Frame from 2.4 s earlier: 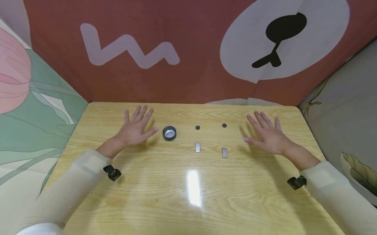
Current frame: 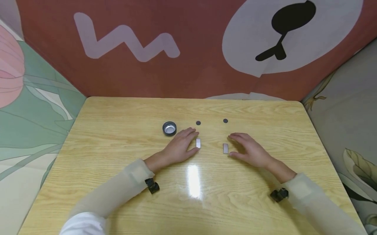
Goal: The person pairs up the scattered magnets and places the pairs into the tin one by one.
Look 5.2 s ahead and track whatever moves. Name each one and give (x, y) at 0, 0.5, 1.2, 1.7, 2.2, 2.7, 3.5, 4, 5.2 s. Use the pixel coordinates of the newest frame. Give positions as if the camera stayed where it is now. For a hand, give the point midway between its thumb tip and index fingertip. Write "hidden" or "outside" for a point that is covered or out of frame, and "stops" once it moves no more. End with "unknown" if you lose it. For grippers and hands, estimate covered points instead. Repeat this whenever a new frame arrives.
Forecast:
silver rectangular magnet: (199, 143) (199, 143) (199, 143) (200, 143) (201, 143) (203, 143) (206, 142) (209, 143) (210, 142)
silver rectangular magnet: (226, 148) (226, 148) (225, 147) (225, 146) (223, 145) (222, 145) (219, 144) (216, 143) (215, 143)
left hand: (200, 141) (199, 143) (199, 143) (200, 144) (202, 143) (205, 143) (208, 143) (210, 143) (211, 143)
right hand: (231, 146) (229, 148) (228, 149) (228, 148) (226, 146) (225, 146) (222, 145) (219, 144) (218, 144)

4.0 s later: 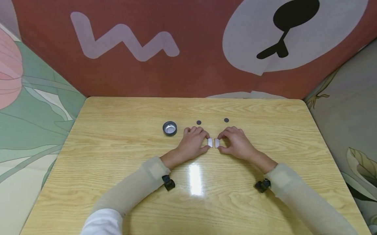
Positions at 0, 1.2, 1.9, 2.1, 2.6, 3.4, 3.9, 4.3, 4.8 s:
left hand: (211, 143) (212, 143) (212, 143) (212, 143) (211, 136) (193, 118) (181, 114) (176, 116) (173, 120)

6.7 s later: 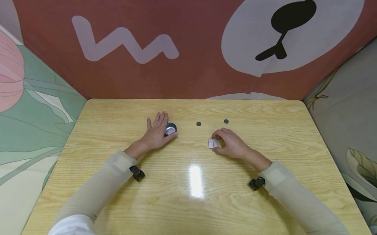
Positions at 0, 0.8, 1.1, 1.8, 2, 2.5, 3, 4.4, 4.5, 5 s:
silver rectangular magnet: (210, 143) (211, 143) (211, 144) (211, 144) (210, 145) (210, 145) (211, 141) (197, 124) (196, 123) (187, 123)
silver rectangular magnet: (215, 143) (215, 143) (216, 144) (216, 143) (215, 143) (214, 145) (216, 141) (202, 125) (201, 125) (192, 124)
right hand: (215, 144) (214, 145) (213, 146) (214, 145) (213, 145) (214, 143) (215, 137) (200, 121) (199, 120) (190, 119)

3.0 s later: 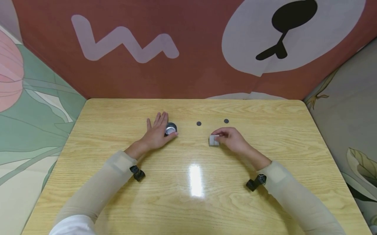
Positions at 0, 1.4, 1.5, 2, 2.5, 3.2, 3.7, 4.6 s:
silver rectangular magnet: (211, 140) (198, 124) (196, 123) (187, 122) (179, 122) (172, 126) (171, 128) hidden
silver rectangular magnet: (216, 141) (202, 125) (201, 125) (192, 124) (183, 123) (176, 126) (174, 129) hidden
right hand: (215, 137) (200, 120) (199, 120) (190, 119) (181, 119) (174, 121) (171, 123) unknown

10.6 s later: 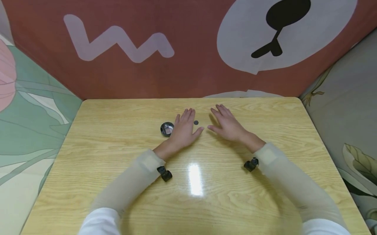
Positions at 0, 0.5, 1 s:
right hand: (212, 118) (219, 119) unknown

